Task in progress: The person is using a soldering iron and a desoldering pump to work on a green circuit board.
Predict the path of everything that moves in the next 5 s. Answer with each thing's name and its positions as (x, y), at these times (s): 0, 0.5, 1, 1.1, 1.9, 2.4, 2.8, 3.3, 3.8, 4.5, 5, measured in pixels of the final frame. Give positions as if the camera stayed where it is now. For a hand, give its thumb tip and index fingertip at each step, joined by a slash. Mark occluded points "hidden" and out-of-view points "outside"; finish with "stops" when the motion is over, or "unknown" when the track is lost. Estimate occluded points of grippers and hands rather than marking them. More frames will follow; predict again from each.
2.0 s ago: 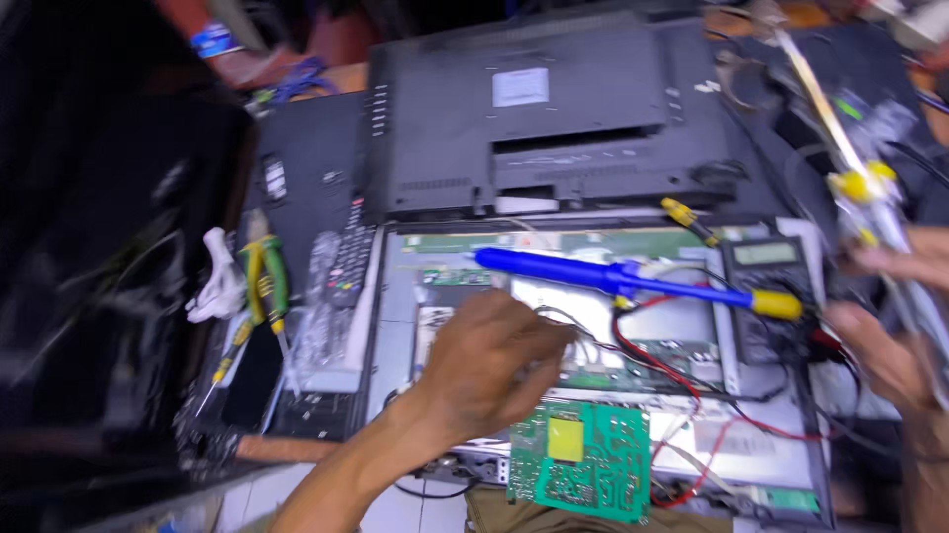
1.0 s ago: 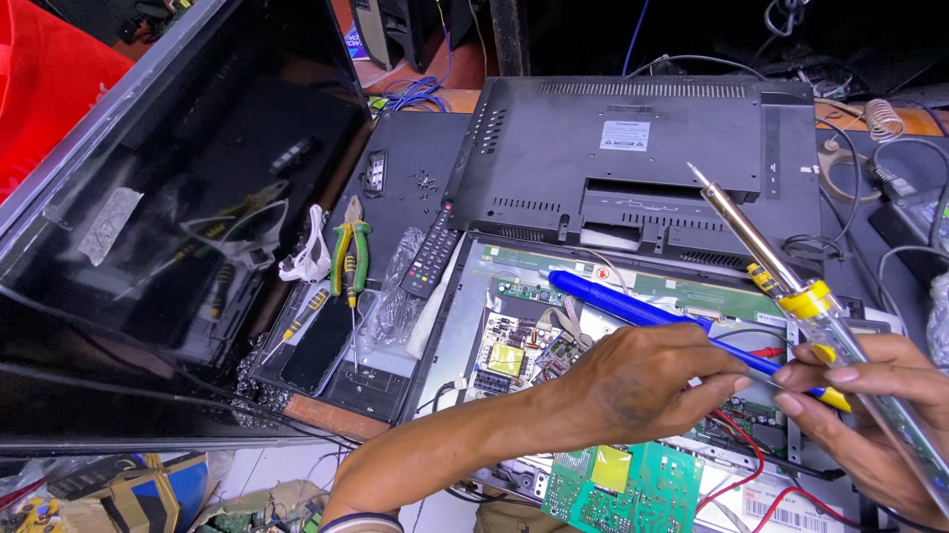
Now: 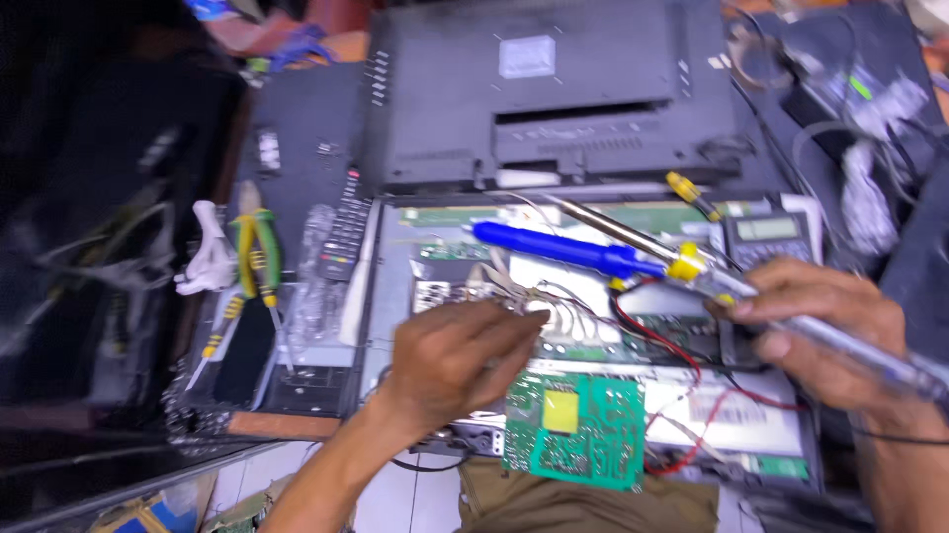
soldering iron with clear handle and yellow collar: (719, 281) (772, 312) (722, 341) (712, 345) (604, 259) (485, 239) (451, 270) (567, 280) (894, 327) (848, 348) (789, 370)
thin solder wire: hidden hidden hidden hidden (315, 403) (230, 417) (278, 395) (336, 368) hidden hidden hidden
left hand: (538, 340)/(546, 332) (524, 381)/(512, 379) (504, 388)/(498, 381) (501, 386)/(493, 383) (326, 399)/(324, 400) (224, 431)/(232, 433) (255, 425)/(263, 420) (317, 388)/(319, 387) (503, 386)/(498, 388) (552, 393)/(546, 396) (520, 404)/(511, 408)
right hand: (757, 355)/(742, 322) (832, 345)/(811, 294) (752, 353)/(745, 320) (738, 354)/(730, 324) (645, 276)/(619, 238) (516, 256)/(495, 218) (475, 286)/(457, 256) (608, 288)/(577, 252) outside/(933, 332) (896, 392)/(893, 335) (839, 390)/(820, 348)

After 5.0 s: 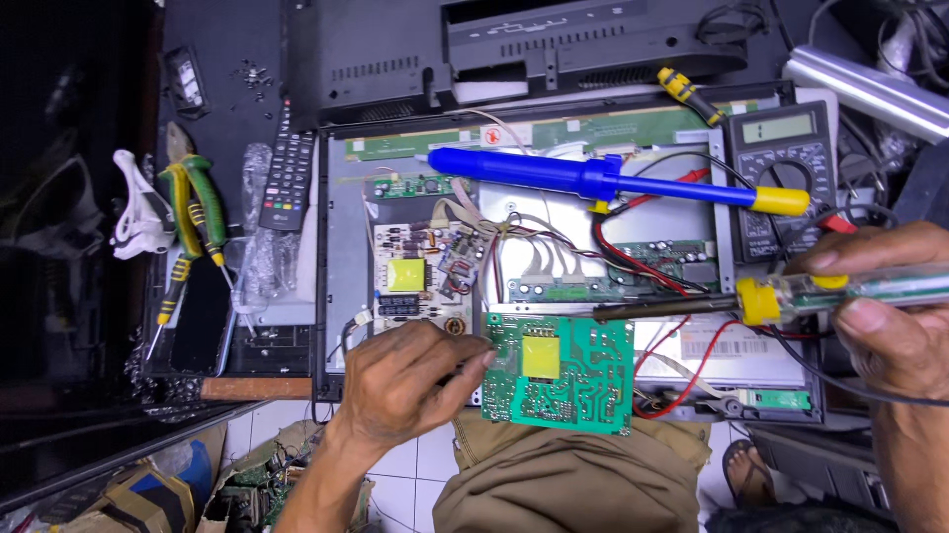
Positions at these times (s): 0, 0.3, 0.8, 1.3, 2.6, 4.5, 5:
soldering iron with clear handle and yellow collar: (796, 296) (797, 288) (756, 316) (728, 307) (824, 268) hidden hidden
green circuit board with yellow transformer: (558, 372) (558, 372) (558, 372) (558, 372) (560, 375) (265, 232) (285, 241)
thin solder wire: hidden (486, 334) (518, 342) (502, 324) hidden hidden hidden
left hand: (486, 357)/(477, 361) (465, 346)/(457, 348) (488, 348)/(484, 345) (475, 332)/(471, 328) (534, 441)/(512, 313) (215, 325)/(358, 236) (218, 352)/(363, 234)
right hand: (855, 315)/(835, 268) (852, 306)/(825, 255) (799, 330)/(778, 286) (760, 315)/(750, 282) (880, 284)/(859, 241) unknown

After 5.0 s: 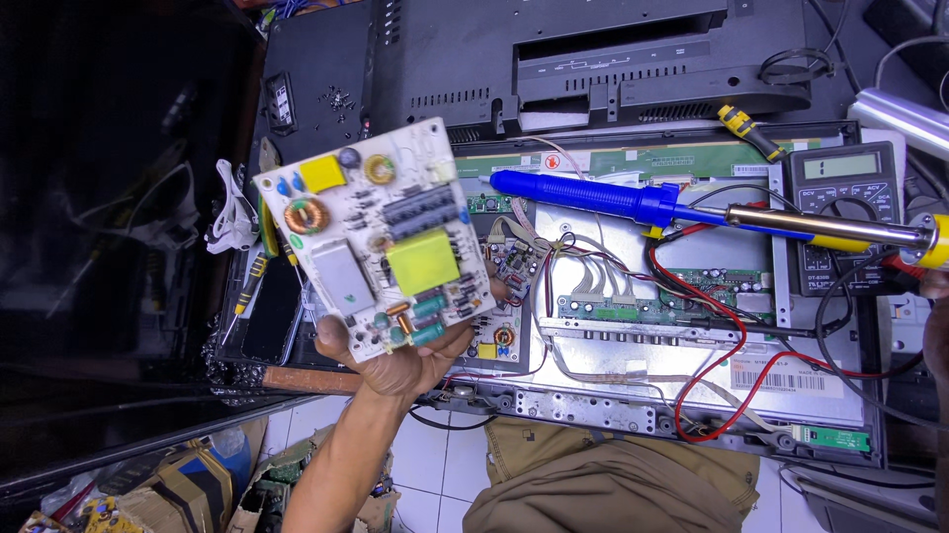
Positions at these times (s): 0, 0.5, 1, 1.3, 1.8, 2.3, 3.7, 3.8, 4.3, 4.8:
soldering iron with clear handle and yellow collar: hidden hidden outside (921, 320) (781, 361) (771, 358) (746, 358) (744, 357) (732, 349) (728, 345)
green circuit board with yellow transformer: (377, 240) (250, 262) (616, 381) (631, 370) (623, 373) stops
left hand: (313, 330)/(438, 240) (257, 374)/(362, 243) (581, 454)/(557, 319) (605, 440)/(577, 322) (550, 374)/(564, 342) (545, 369)/(558, 354) (534, 389)/(554, 373) stops

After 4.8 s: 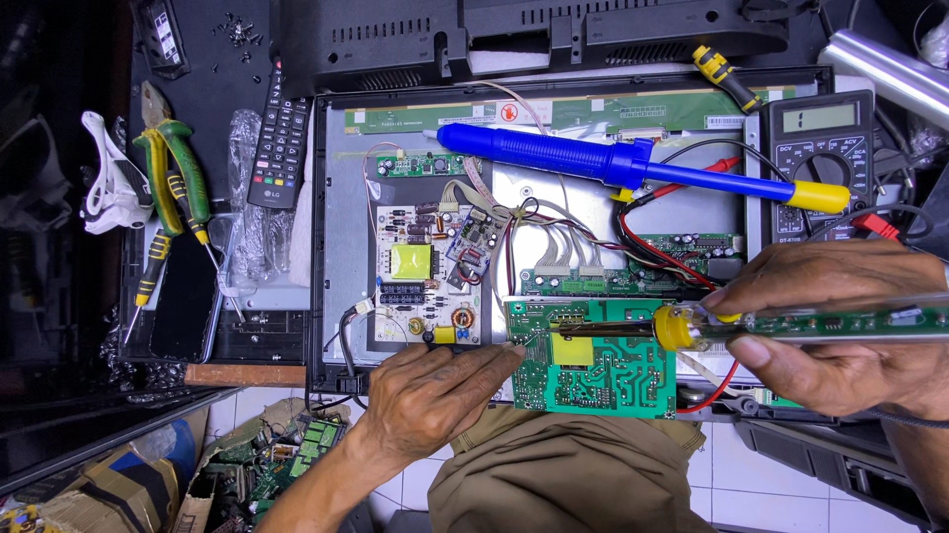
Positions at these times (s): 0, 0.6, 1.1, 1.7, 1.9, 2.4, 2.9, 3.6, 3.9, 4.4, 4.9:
soldering iron with clear handle and yellow collar: (712, 326) (708, 307) (706, 305) (706, 302) (705, 301) (692, 270) (661, 212) (624, 187) (623, 192) stops
left hand: (499, 376)/(523, 360) (499, 376)/(523, 360) (501, 375)/(524, 359) (502, 372)/(524, 358) (504, 373)/(525, 357) (507, 366)/(525, 355) (504, 367)/(524, 356) (500, 363)/(523, 354) (502, 362)/(525, 351) (506, 356)/(531, 344) (494, 336)/(516, 320)
right hand: (736, 345)/(718, 314) (727, 309)/(721, 289) (724, 306)/(725, 285) (721, 302)/(718, 276) (722, 302)/(718, 279) (698, 274)/(686, 255) (641, 220)/(638, 215) (601, 202)/(599, 199) (597, 212)/(599, 208) (600, 222)/(607, 225) (601, 220)/(599, 219)

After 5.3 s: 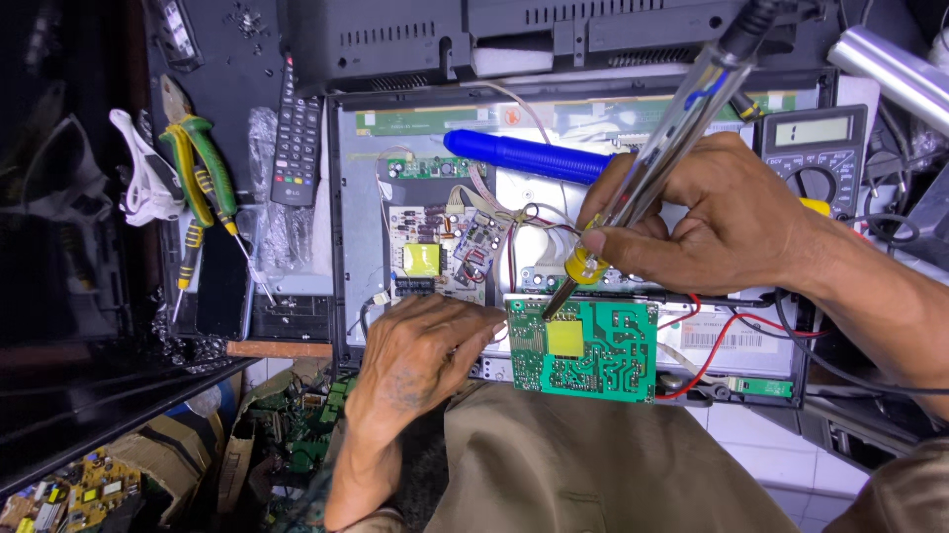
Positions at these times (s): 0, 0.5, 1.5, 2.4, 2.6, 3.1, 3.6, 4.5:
left hand: (498, 337)/(505, 328) (496, 356)/(486, 354) (494, 369)/(486, 362) (495, 358)/(487, 358) (494, 360)/(488, 362) (494, 365)/(488, 360) (497, 360)/(492, 358) (500, 352)/(493, 349)
right hand: (592, 247)/(593, 240) (597, 241)/(604, 245) (609, 248)/(604, 245) (619, 250)/(608, 236) (616, 250)/(607, 242) (612, 253)/(605, 247) (617, 258)/(613, 253) (606, 251)/(601, 239)

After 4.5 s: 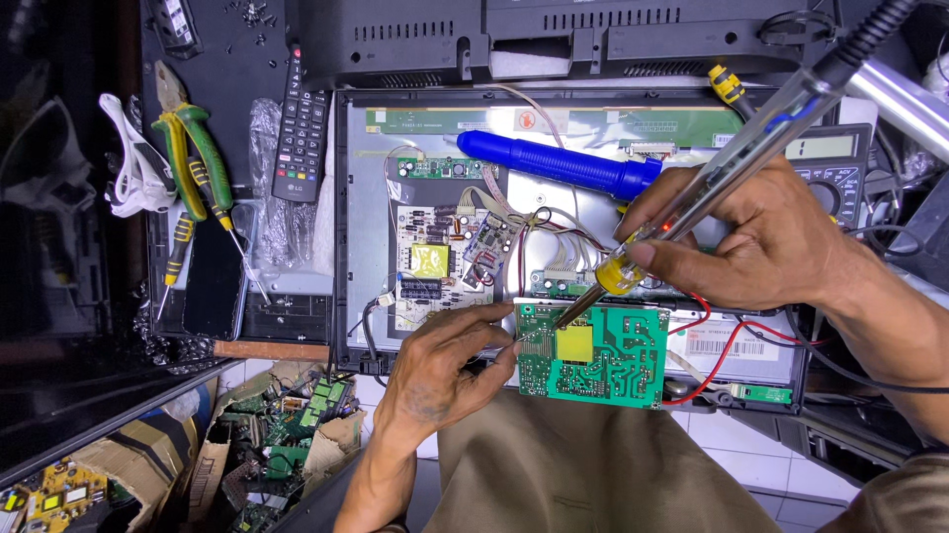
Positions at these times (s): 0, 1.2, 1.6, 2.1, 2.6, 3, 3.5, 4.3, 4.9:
soldering iron with clear handle and yellow collar: (655, 240) (657, 245) (665, 242) (652, 238) (643, 240) (633, 235) (627, 222) (888, 181) (753, 138)
green circuit board with yellow transformer: (590, 354) (590, 354) (590, 354) (590, 354) (590, 354) (590, 354) (590, 354) (591, 306) (588, 243)
left hand: (516, 356)/(509, 353) (517, 359)/(509, 355) (516, 361)/(509, 360) (517, 358)/(507, 357) (517, 356)/(513, 353) (517, 356)/(513, 351) (517, 357)/(510, 355) (544, 367)/(514, 255) (542, 325)/(505, 177)
right hand: (634, 257)/(627, 245) (633, 262)/(627, 249) (653, 256)/(645, 247) (631, 256)/(624, 242) (617, 257)/(613, 245) (608, 256)/(660, 265) (608, 244)/(608, 240) (895, 156)/(850, 179) (763, 113)/(748, 110)

